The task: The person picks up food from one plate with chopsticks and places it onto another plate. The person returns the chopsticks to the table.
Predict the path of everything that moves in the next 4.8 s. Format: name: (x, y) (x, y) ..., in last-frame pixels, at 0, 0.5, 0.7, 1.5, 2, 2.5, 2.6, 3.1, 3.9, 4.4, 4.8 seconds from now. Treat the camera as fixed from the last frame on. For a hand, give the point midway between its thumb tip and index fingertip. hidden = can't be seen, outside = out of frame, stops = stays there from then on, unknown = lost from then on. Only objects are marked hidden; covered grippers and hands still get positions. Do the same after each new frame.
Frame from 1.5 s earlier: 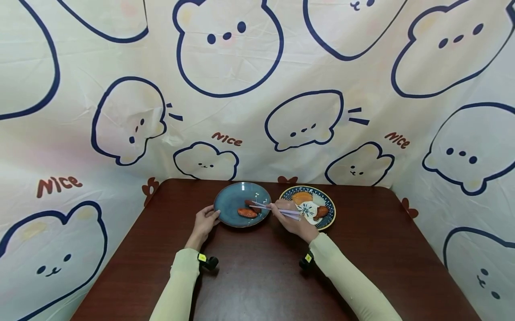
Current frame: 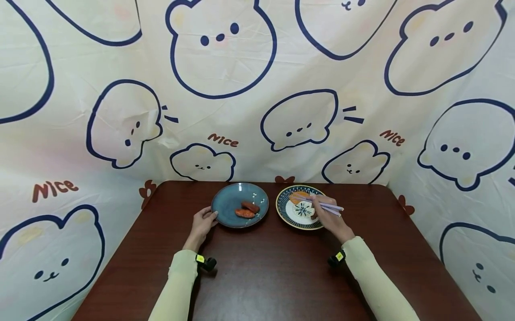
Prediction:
purple chopsticks: (319, 204) (336, 204) (339, 205) (345, 207) (333, 211) (329, 215) (327, 216) (322, 216) (330, 212) stops
right hand: (304, 199) (321, 197) (325, 198) (335, 203) (321, 208) (318, 215) (317, 216) (311, 216) (318, 209) (321, 216) (320, 214)

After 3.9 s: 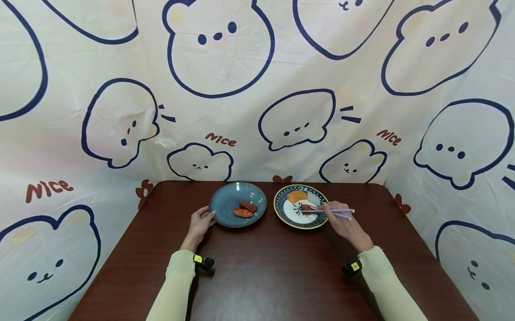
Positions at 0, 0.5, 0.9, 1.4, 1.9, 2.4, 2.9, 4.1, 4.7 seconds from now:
purple chopsticks: (327, 211) (328, 213) (327, 212) (331, 210) (330, 208) (330, 206) (330, 203) (327, 200) (323, 199)
brown chicken drumstick: (307, 209) (307, 209) (308, 209) (307, 208) (305, 205) (303, 202) (301, 197) (299, 193) (294, 192)
right hand: (316, 209) (318, 216) (317, 214) (320, 207) (320, 206) (317, 202) (317, 198) (315, 196) (311, 195)

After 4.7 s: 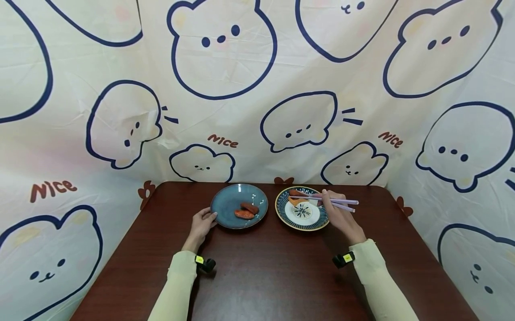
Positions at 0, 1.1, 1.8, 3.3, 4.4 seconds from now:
purple chopsticks: (324, 201) (316, 200) (311, 200) (293, 200) (288, 199)
brown chicken drumstick: (296, 193) (288, 194) (283, 195) (266, 198) (263, 198)
right hand: (313, 197) (306, 198) (302, 199) (280, 195) (275, 195)

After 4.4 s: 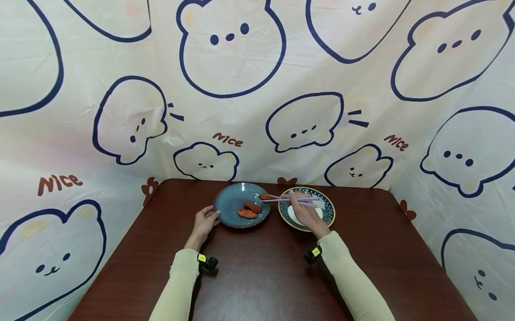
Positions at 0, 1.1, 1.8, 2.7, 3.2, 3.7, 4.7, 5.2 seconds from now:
purple chopsticks: (291, 200) (283, 201) (276, 198) (273, 197) (277, 196) (300, 195) (343, 207) (340, 210)
brown chicken drumstick: (266, 197) (260, 199) (255, 198) stops
right hand: (279, 195) (271, 196) (266, 192) (262, 195) (266, 194) (288, 191) (330, 202) (326, 208)

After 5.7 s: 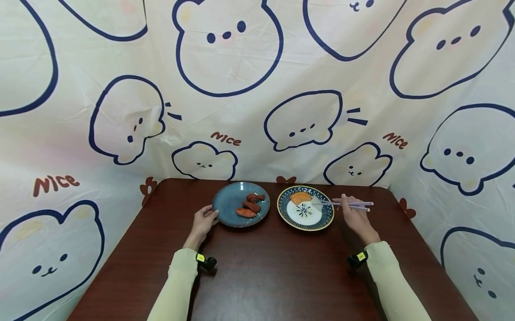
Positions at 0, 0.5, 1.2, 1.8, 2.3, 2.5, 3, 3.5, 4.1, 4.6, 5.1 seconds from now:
purple chopsticks: (343, 204) (339, 206) (336, 206) (338, 206) (338, 205) (337, 204) (336, 203) (335, 202) stops
white dumpling: (316, 202) (315, 203) (315, 204) (314, 203) (314, 201) (313, 200) (311, 199) (311, 199) (309, 197) stops
right hand: (332, 197) (327, 203) (324, 201) (325, 199) (325, 198) (325, 198) (324, 196) (323, 195) stops

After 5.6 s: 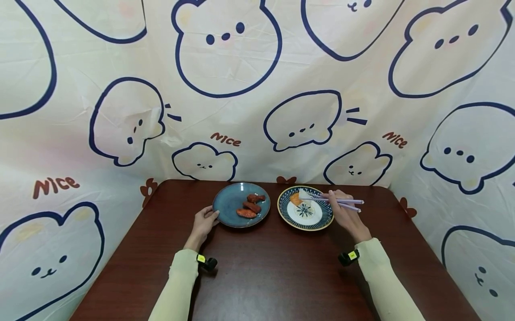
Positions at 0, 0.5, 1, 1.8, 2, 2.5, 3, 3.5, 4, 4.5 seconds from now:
purple chopsticks: (332, 201) (331, 200) (329, 201) (321, 199) (319, 199) (314, 198) (305, 200) (293, 203) (281, 205) (269, 207)
white dumpling: (304, 196) (303, 195) (301, 195) (294, 195) (292, 194) (286, 193) (276, 196) (267, 202) (255, 205) (243, 209)
right hand: (319, 194) (319, 193) (316, 193) (310, 192) (307, 191) (301, 190) (292, 194) (280, 198) (267, 200) (255, 202)

